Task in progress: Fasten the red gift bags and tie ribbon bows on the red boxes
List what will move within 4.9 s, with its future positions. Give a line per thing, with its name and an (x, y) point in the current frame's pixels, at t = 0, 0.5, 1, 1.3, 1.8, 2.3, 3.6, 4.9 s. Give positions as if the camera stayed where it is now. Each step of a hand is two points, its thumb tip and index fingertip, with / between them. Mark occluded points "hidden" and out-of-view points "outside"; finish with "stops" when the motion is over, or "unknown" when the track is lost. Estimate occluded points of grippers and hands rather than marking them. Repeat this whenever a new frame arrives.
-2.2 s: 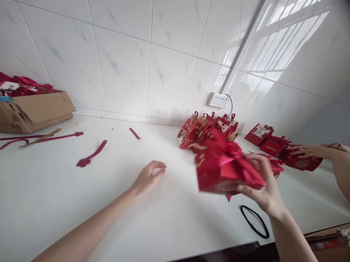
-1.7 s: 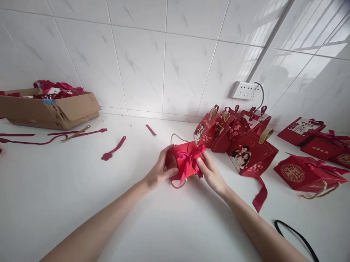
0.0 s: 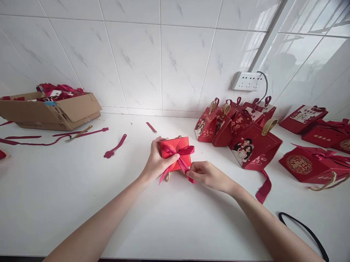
red gift box with ribbon bow and gold rope handles: (176, 154) (175, 154) (179, 155) (182, 158) (184, 156) (185, 155) (182, 161) (181, 164)
left hand: (178, 153)/(165, 140) (177, 152)/(165, 139) (180, 157)/(168, 139) (175, 161)/(171, 138) (163, 146)/(165, 149) (176, 154)/(170, 160) (176, 155)/(171, 139) (170, 151)/(161, 160)
right hand: (187, 173)/(193, 182) (222, 191)/(233, 193) (264, 141)/(261, 157) (258, 138)/(259, 146) (248, 138)/(251, 145) (229, 137)/(233, 137) (196, 159)/(191, 144) (200, 157)/(206, 166)

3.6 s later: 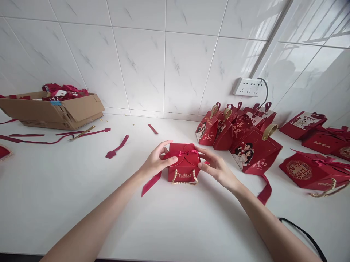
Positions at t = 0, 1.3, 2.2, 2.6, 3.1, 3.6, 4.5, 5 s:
red gift box with ribbon bow and gold rope handles: (183, 163) (183, 166) (182, 166) (183, 166) (183, 166) (182, 166) (183, 166) (182, 170)
left hand: (178, 157)/(173, 141) (172, 153)/(163, 161) (170, 154)/(162, 161) (170, 155)/(162, 161) (171, 157)/(163, 163) (172, 158)/(164, 163) unknown
right hand: (197, 162)/(193, 146) (202, 159)/(207, 169) (203, 162)/(207, 171) (204, 162)/(208, 170) (198, 165)/(204, 173) (195, 164)/(203, 174) (195, 165)/(202, 172) (199, 168)/(206, 170)

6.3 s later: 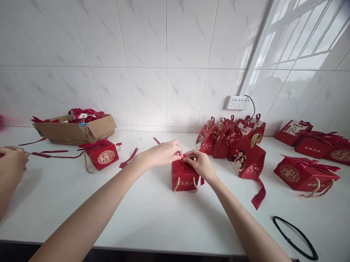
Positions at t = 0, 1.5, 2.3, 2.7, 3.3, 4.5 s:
red gift box with ribbon bow and gold rope handles: (185, 173) (184, 176) (187, 180) stops
left hand: (178, 156)/(179, 162) (181, 156)/(180, 157) (186, 160)/(188, 168) (184, 161)/(188, 169) (184, 162)/(189, 168) (175, 171)/(170, 177)
right hand: (185, 158)/(184, 157) (181, 160)/(181, 164) (187, 163)/(188, 166) (188, 163)/(188, 165) (188, 169)/(189, 169) (196, 165)/(199, 175)

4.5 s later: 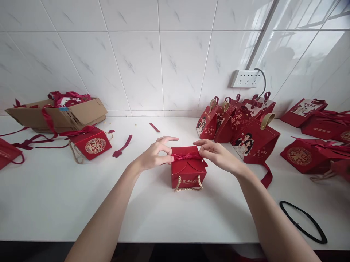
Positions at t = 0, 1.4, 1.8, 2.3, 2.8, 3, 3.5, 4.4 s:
left hand: (174, 158)/(168, 166) (177, 157)/(170, 170) (179, 158)/(173, 169) (175, 150)/(176, 150) (172, 154)/(172, 159) (176, 146)/(177, 152) (179, 145)/(181, 151) (180, 147)/(177, 153)
right hand: (198, 152)/(202, 162) (201, 155)/(207, 167) (203, 159)/(208, 170) (206, 154)/(206, 156) (209, 158)/(210, 157) (208, 146)/(210, 149) (208, 148)/(209, 155) (197, 144)/(200, 151)

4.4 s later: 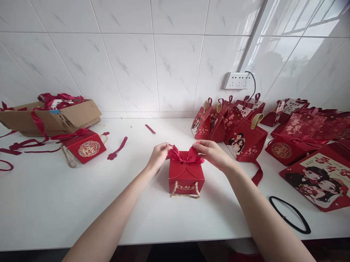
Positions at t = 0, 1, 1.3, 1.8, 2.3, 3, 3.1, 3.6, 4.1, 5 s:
left hand: (174, 148)/(171, 154) (164, 141)/(160, 148) (174, 157)/(170, 155) (172, 166)/(162, 167) (171, 169)/(162, 168) (171, 155)/(172, 158) (173, 156)/(174, 156) (177, 150)/(173, 155) (178, 151)/(175, 155) (177, 159)/(177, 159)
right hand: (191, 144)/(194, 151) (202, 144)/(207, 153) (196, 171)/(199, 160) (197, 166)/(206, 166) (200, 168)/(209, 165) (198, 156)/(202, 158) (197, 155)/(199, 156) (191, 147)/(193, 154) (189, 149)/(194, 156) (193, 150)/(192, 154)

